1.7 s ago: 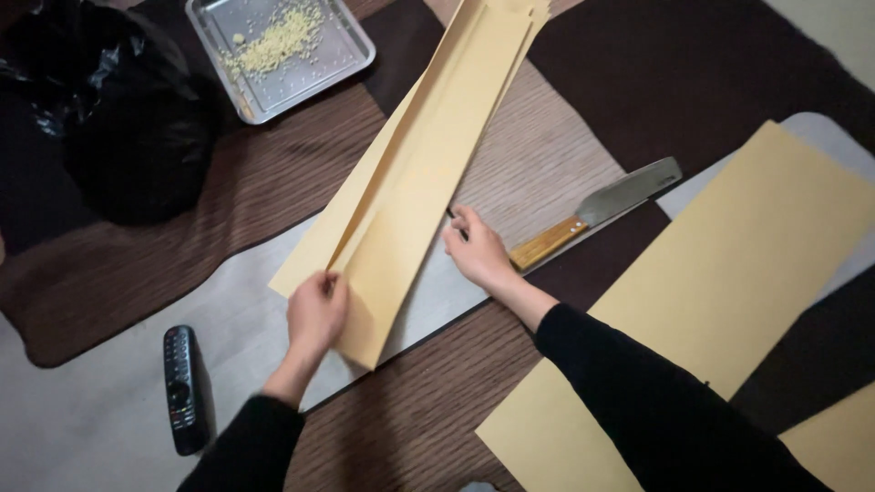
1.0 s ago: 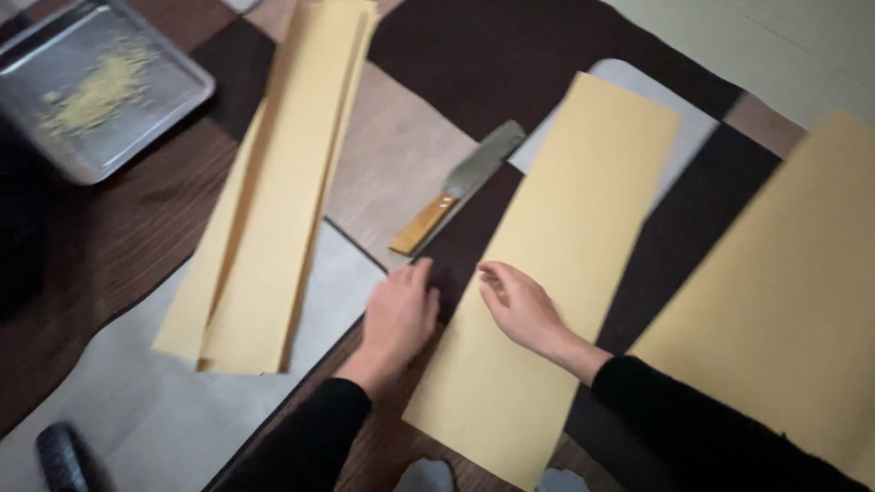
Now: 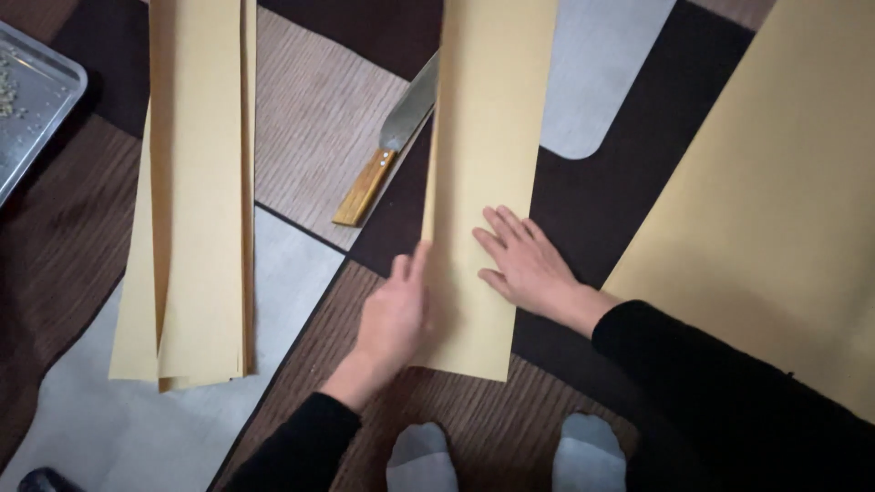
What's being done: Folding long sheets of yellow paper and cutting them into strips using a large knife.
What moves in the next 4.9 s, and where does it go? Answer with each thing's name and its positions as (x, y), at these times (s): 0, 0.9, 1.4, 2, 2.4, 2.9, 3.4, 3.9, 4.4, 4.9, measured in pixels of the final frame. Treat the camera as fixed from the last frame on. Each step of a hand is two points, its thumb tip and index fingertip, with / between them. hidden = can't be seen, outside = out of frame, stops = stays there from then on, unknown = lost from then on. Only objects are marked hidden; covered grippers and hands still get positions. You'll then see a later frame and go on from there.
long yellow paper sheet: (489, 150) (489, 184) (485, 187) (485, 193) (487, 196) stops
left hand: (415, 303)/(421, 242) (440, 322)/(446, 273) (443, 332)/(450, 278) stops
right hand: (482, 275)/(478, 231) (500, 247)/(507, 254) (506, 241)/(517, 250) stops

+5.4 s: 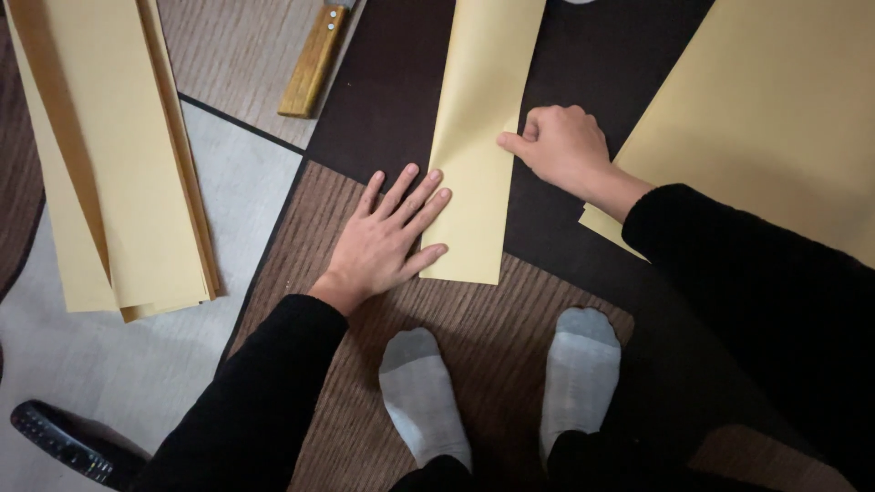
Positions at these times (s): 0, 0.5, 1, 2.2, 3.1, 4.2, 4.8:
long yellow paper sheet: (485, 75) (485, 60) (488, 59) (488, 56) (484, 58) (491, 48) (488, 47)
left hand: (444, 248)/(448, 190) (441, 254)/(444, 195) (443, 256)/(446, 197) (427, 206)/(439, 163) (416, 345)/(434, 308) (425, 245)/(435, 195) (426, 240)/(432, 198)
right hand: (506, 138)/(533, 155) (482, 171)/(496, 170) (442, 199)/(425, 172) (450, 170)/(433, 142) (449, 176)/(428, 147) (449, 162)/(430, 133) (444, 196)/(429, 158)

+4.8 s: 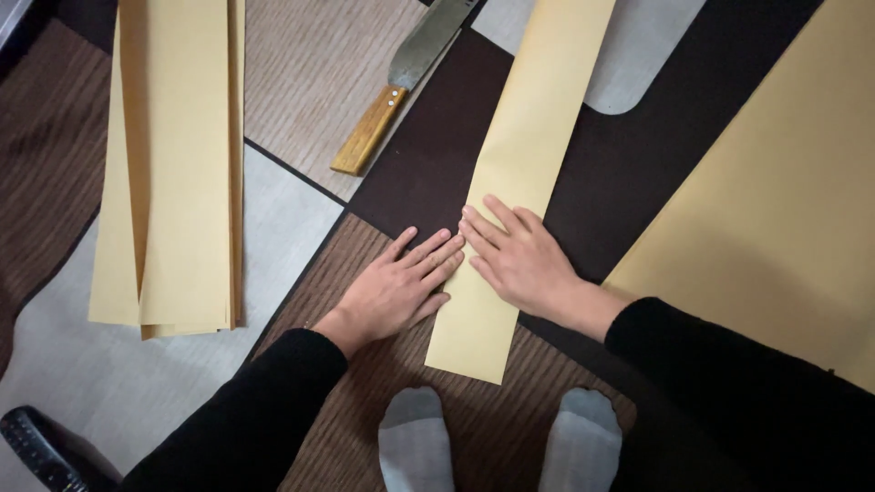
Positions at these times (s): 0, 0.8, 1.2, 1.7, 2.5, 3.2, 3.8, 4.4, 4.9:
long yellow paper sheet: (526, 137) (526, 132) (525, 126) (524, 121) (523, 112) (522, 97) (525, 103) (519, 98) (522, 89)
left hand: (447, 297)/(458, 258) (447, 296)/(458, 255) (448, 290)/(458, 251) (450, 286)/(460, 249) (480, 135)/(493, 85) (479, 131)/(494, 83) (478, 132)/(493, 86) stops
right hand: (470, 258)/(460, 222) (492, 131)/(484, 103) (471, 210)/(469, 166) (491, 109)/(485, 76) (492, 73)/(488, 47) (498, 38)/(495, 4) (496, 10)/outside (485, 9)/outside outside

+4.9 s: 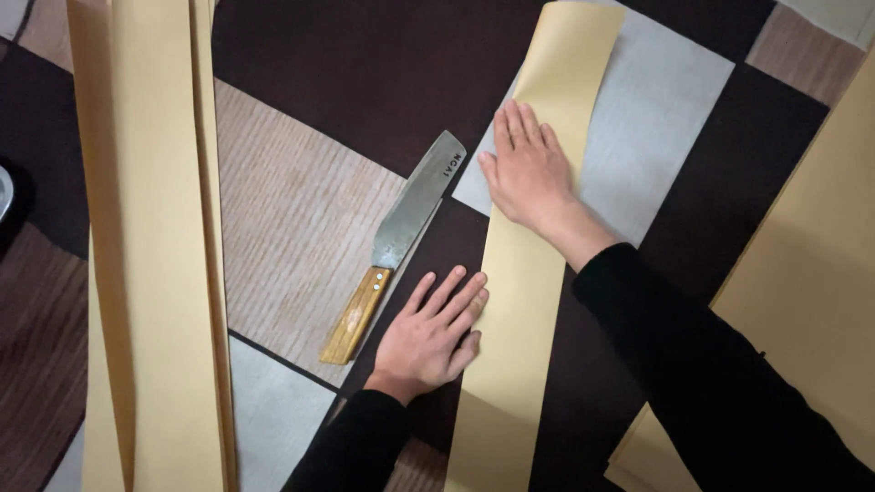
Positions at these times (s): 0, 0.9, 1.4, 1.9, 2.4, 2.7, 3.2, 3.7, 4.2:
long yellow paper sheet: (524, 280) (520, 285) (523, 281) (519, 290) (521, 294) (523, 293) (514, 324) (517, 345) (527, 283)
left hand: (477, 335)/(487, 289) (476, 334)/(483, 288) (474, 333)/(483, 289) (472, 333)/(482, 290) (474, 337)/(484, 292) (476, 341)/(487, 294) (472, 357)/(484, 308) (479, 456)/(487, 399) (460, 462)/(472, 416)
right hand: (482, 154)/(501, 115) (478, 166)/(502, 120) (492, 95)/(516, 60) (501, 61)/(517, 32) (490, 109)/(512, 68) (471, 171)/(498, 132) (496, 315)/(493, 265) (477, 361)/(492, 303) (494, 385)/(489, 331)

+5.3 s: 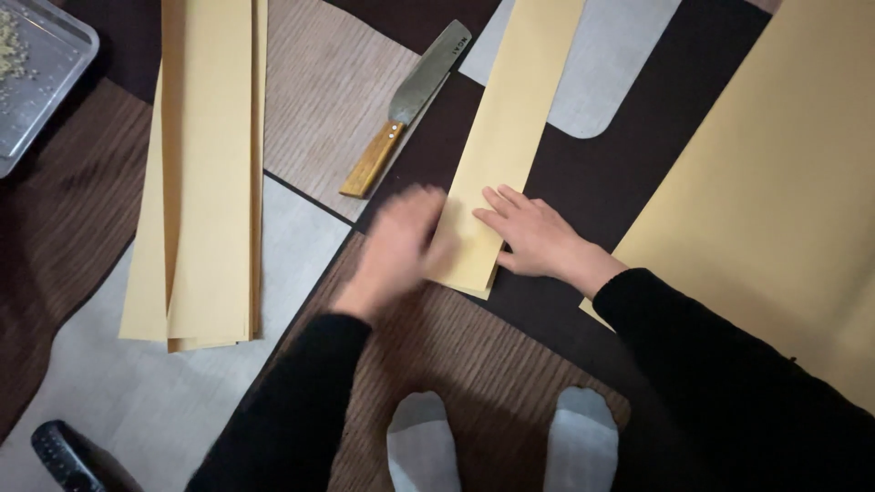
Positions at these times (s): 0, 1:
large wooden-handled knife: (406, 108) (394, 306)
left hand: (453, 242)/(444, 194) (365, 364)/(346, 340)

